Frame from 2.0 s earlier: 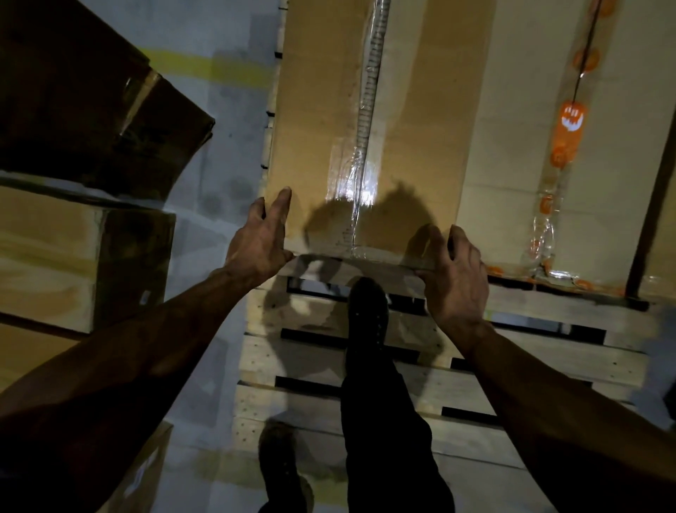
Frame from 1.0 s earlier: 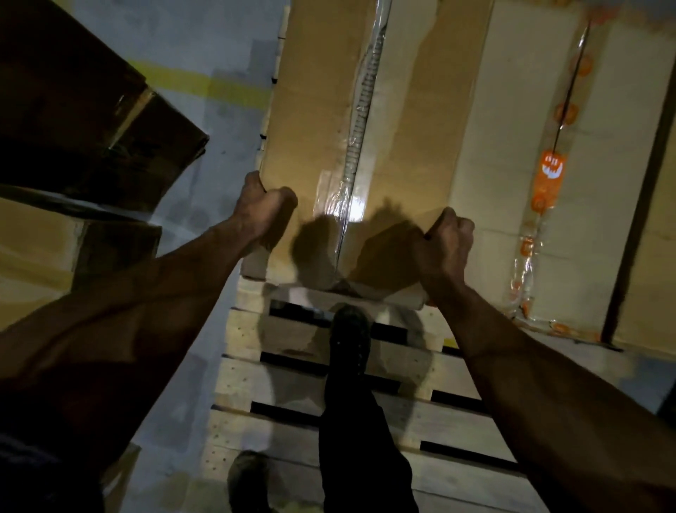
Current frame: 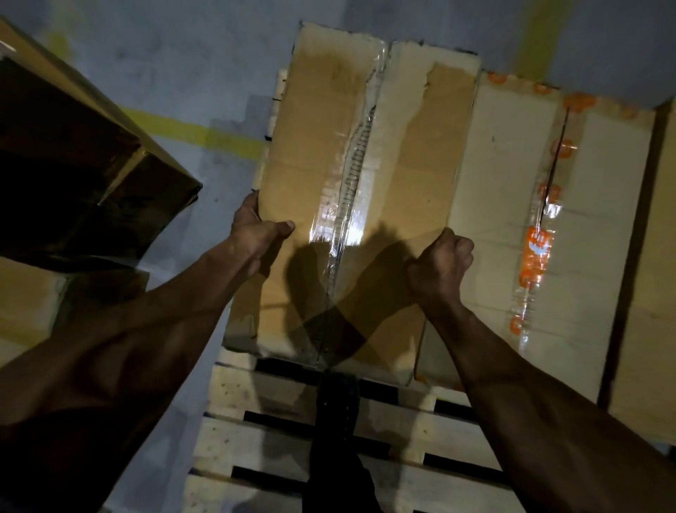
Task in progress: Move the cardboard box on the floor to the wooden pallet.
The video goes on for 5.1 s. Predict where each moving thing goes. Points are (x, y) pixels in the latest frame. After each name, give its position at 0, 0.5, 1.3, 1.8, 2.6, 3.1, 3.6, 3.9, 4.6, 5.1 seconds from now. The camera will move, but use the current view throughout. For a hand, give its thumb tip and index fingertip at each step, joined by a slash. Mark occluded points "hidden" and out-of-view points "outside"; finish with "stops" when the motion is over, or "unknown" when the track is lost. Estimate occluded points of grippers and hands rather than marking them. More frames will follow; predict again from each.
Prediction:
patchy cardboard box with clear tape: (354, 201) (361, 189) (365, 184) (388, 190) stops
left hand: (290, 223)/(270, 196) (298, 288)/(255, 230) (269, 358)/(251, 290) (251, 375)/(243, 347) outside outside outside outside outside outside
right hand: (407, 255)/(441, 236) (381, 341)/(417, 295) (389, 380)/(413, 327) (359, 415)/(373, 374) outside outside outside outside outside outside

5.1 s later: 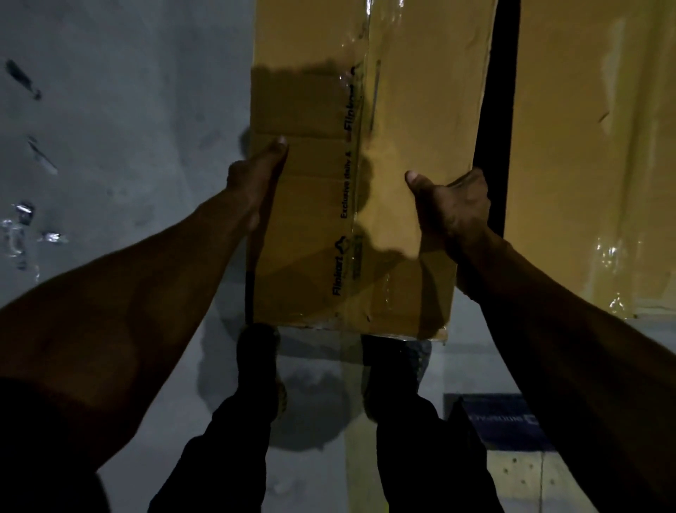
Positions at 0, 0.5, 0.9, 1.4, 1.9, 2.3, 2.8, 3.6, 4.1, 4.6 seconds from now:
cardboard box with Flipkart tape: (361, 159) (341, 184) (305, 238) hidden hidden hidden hidden hidden outside outside
left hand: (289, 134)/(273, 161) (248, 170)/(234, 189) outside unknown
right hand: (408, 169)/(455, 169) (405, 191)/(467, 201) (528, 400)/(670, 372) unknown

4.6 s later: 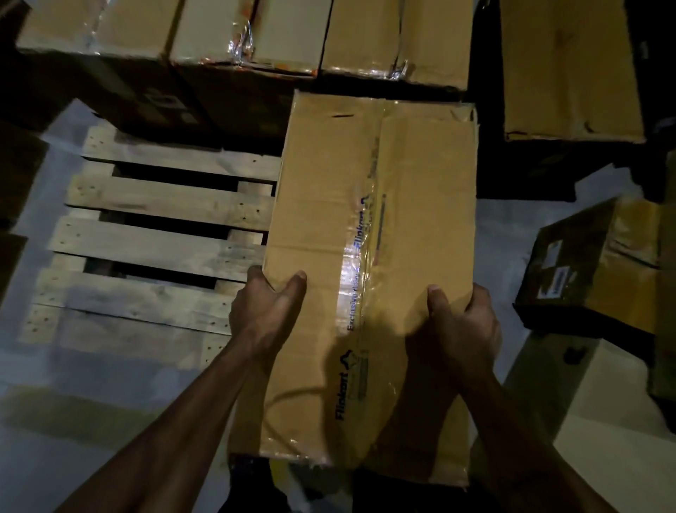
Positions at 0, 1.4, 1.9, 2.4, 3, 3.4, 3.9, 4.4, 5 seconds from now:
cardboard box with Flipkart tape: (370, 275) (387, 241) (392, 238) (384, 246) (382, 250) (380, 245) (413, 183) stops
left hand: (300, 270)/(275, 279) (320, 237)/(298, 235) (322, 270)/(287, 236) (309, 389)/(279, 328) (300, 394)/(280, 327) (290, 396)/(275, 342) outside unknown
right hand: (436, 282)/(464, 279) (443, 249)/(472, 239) (433, 269)/(477, 244) (385, 405)/(434, 342) (409, 409)/(432, 348) (405, 416)/(431, 356) outside unknown

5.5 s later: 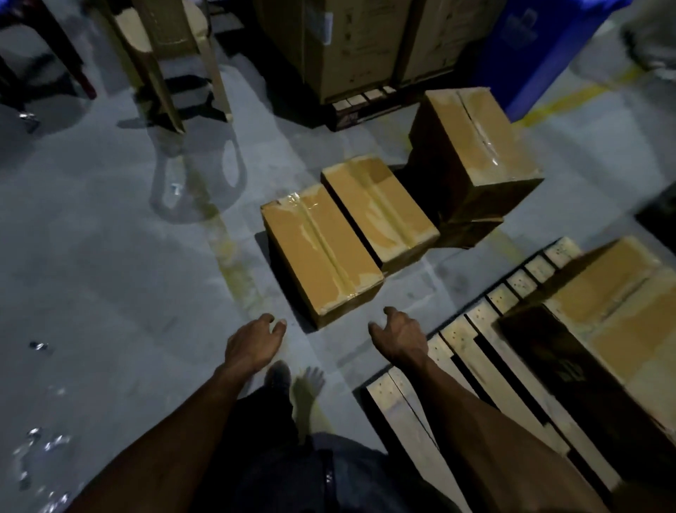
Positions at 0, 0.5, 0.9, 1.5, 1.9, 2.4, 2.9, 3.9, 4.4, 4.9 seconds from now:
cardboard box with yellow tape and torn corner: (322, 252) (322, 252) (322, 252) (315, 248) (315, 251) (309, 244) (306, 240) (356, 421) outside outside
left hand: (282, 318)/(271, 316) (279, 221)/(270, 227) (293, 232)/(292, 240) (289, 245)/(293, 253) (296, 246)/(293, 257) (280, 238)/(272, 251) (273, 201)/(252, 209) (348, 356)/(326, 306) outside/(464, 427) (662, 492)/(622, 417)
right hand: (370, 320)/(387, 311) (354, 232)/(370, 228) (355, 229)/(367, 225) (339, 232)/(351, 228) (335, 236)/(349, 235) (329, 229)/(346, 229) (333, 216)/(356, 231) (417, 502)/outside outside outside

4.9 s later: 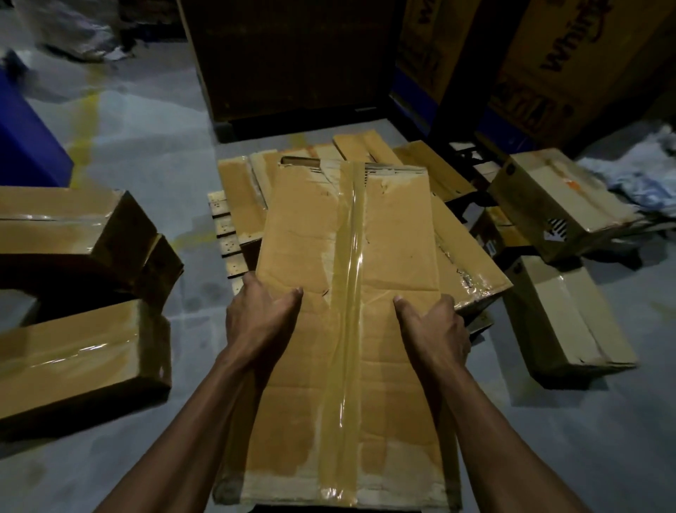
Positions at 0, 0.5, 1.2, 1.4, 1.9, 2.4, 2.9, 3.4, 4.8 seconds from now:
cardboard box with yellow tape and torn corner: (343, 328) (361, 282) (379, 289) (377, 295) (368, 291) (365, 291) (366, 286) (367, 277) (364, 276)
left hand: (299, 284)/(261, 279) (332, 234)/(299, 237) (365, 262)/(342, 268) (364, 270)/(342, 275) (357, 273)/(338, 275) (354, 272)/(336, 272) (362, 278)/(338, 268) (382, 321)/(357, 306) (387, 354)/(365, 349)
right hand: (398, 294)/(433, 302) (407, 233)/(433, 239) (411, 246)/(423, 247) (407, 255)/(419, 254) (400, 260)/(410, 256) (395, 266)/(406, 252) (401, 272)/(403, 257) (424, 306)/(428, 287) (422, 347)/(418, 331)

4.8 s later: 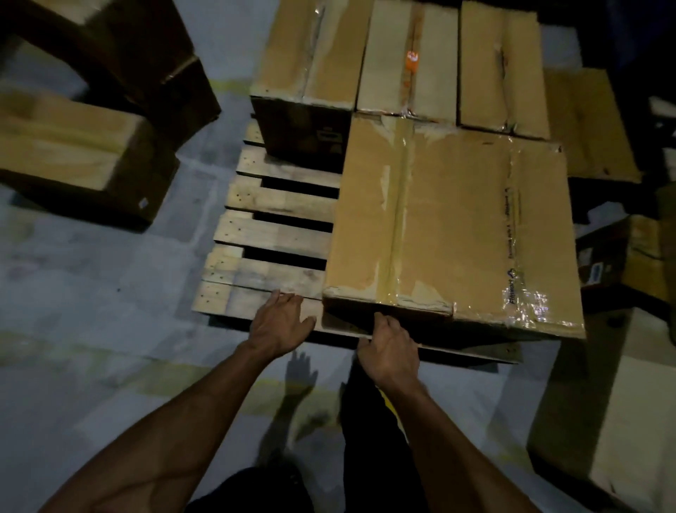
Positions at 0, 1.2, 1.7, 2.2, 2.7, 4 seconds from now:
cardboard box with yellow tape: (84, 157) (84, 157) (84, 157) (84, 157) (84, 157) (100, 173)
left hand: (313, 314)/(297, 292) outside outside outside outside (72, 107)/(80, 114)
right hand: (364, 336)/(379, 312) outside outside outside outside (31, 147)/(43, 171)

